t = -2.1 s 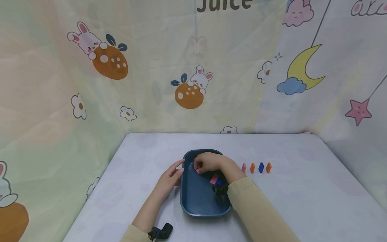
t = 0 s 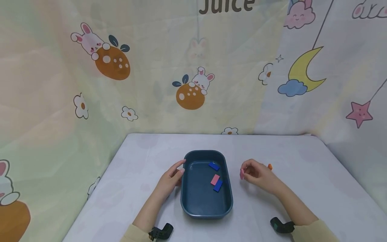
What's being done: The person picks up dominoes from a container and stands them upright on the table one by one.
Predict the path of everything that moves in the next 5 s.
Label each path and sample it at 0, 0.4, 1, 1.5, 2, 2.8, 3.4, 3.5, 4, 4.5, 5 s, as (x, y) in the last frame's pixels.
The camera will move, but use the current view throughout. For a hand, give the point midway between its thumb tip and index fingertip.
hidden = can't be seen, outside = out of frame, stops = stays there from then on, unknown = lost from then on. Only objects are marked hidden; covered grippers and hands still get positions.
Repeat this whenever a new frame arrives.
pink domino: (242, 174) (246, 177) (247, 182) stops
right hand: (243, 174) (249, 179) (249, 182) (250, 184) (251, 179) (222, 164) (203, 167) (202, 167) (200, 166) (204, 171) (204, 171)

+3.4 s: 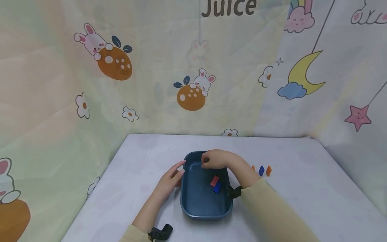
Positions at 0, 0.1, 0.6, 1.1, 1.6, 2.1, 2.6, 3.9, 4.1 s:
blue domino: hidden hidden hidden hidden hidden (205, 160) (228, 158) (257, 179) (256, 182)
right hand: (203, 167) (202, 168) (200, 167) (205, 171) (204, 172) (206, 161) (228, 158) (259, 179) (259, 182)

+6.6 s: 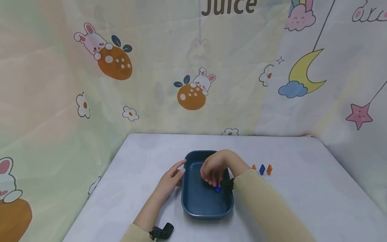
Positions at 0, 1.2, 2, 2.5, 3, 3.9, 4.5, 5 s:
pink domino: (216, 180) (197, 171) (197, 169) (195, 166) (198, 158) (221, 157) (254, 167) (267, 175)
blue domino: (218, 188) (197, 175) (202, 176) stops
right hand: (206, 181) (196, 175) (196, 172) (194, 168) (197, 158) (221, 154) (255, 164) (269, 173)

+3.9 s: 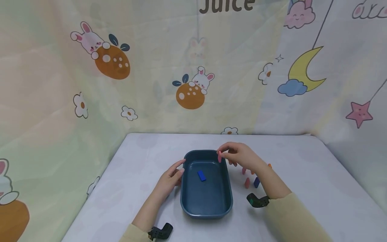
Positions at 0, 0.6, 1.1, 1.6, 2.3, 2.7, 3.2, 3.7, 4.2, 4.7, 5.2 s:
pink domino: (220, 157) (253, 166) (266, 175) (266, 181) stops
blue domino: (202, 176) (202, 176) (202, 176) (202, 176) (202, 176) (202, 176) (202, 176) (202, 176) (202, 176) (202, 176) (195, 171)
right hand: (220, 154) (254, 164) (269, 172) (270, 179) (269, 180) (270, 177) (262, 171) (227, 158) (207, 161) (197, 172) (195, 169)

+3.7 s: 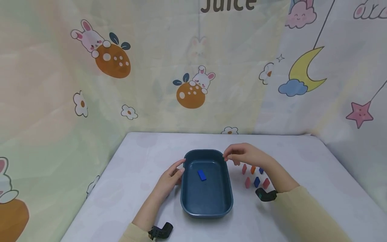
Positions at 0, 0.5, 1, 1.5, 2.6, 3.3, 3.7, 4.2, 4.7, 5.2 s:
blue domino: (202, 175) (202, 175) (203, 176) (196, 171) (193, 166) (224, 145) (251, 153) (275, 167) (276, 175) (276, 179)
right hand: (228, 158) (208, 161) (197, 172) (195, 168) (194, 168) (225, 145) (252, 152) (277, 165) (279, 173) (278, 177)

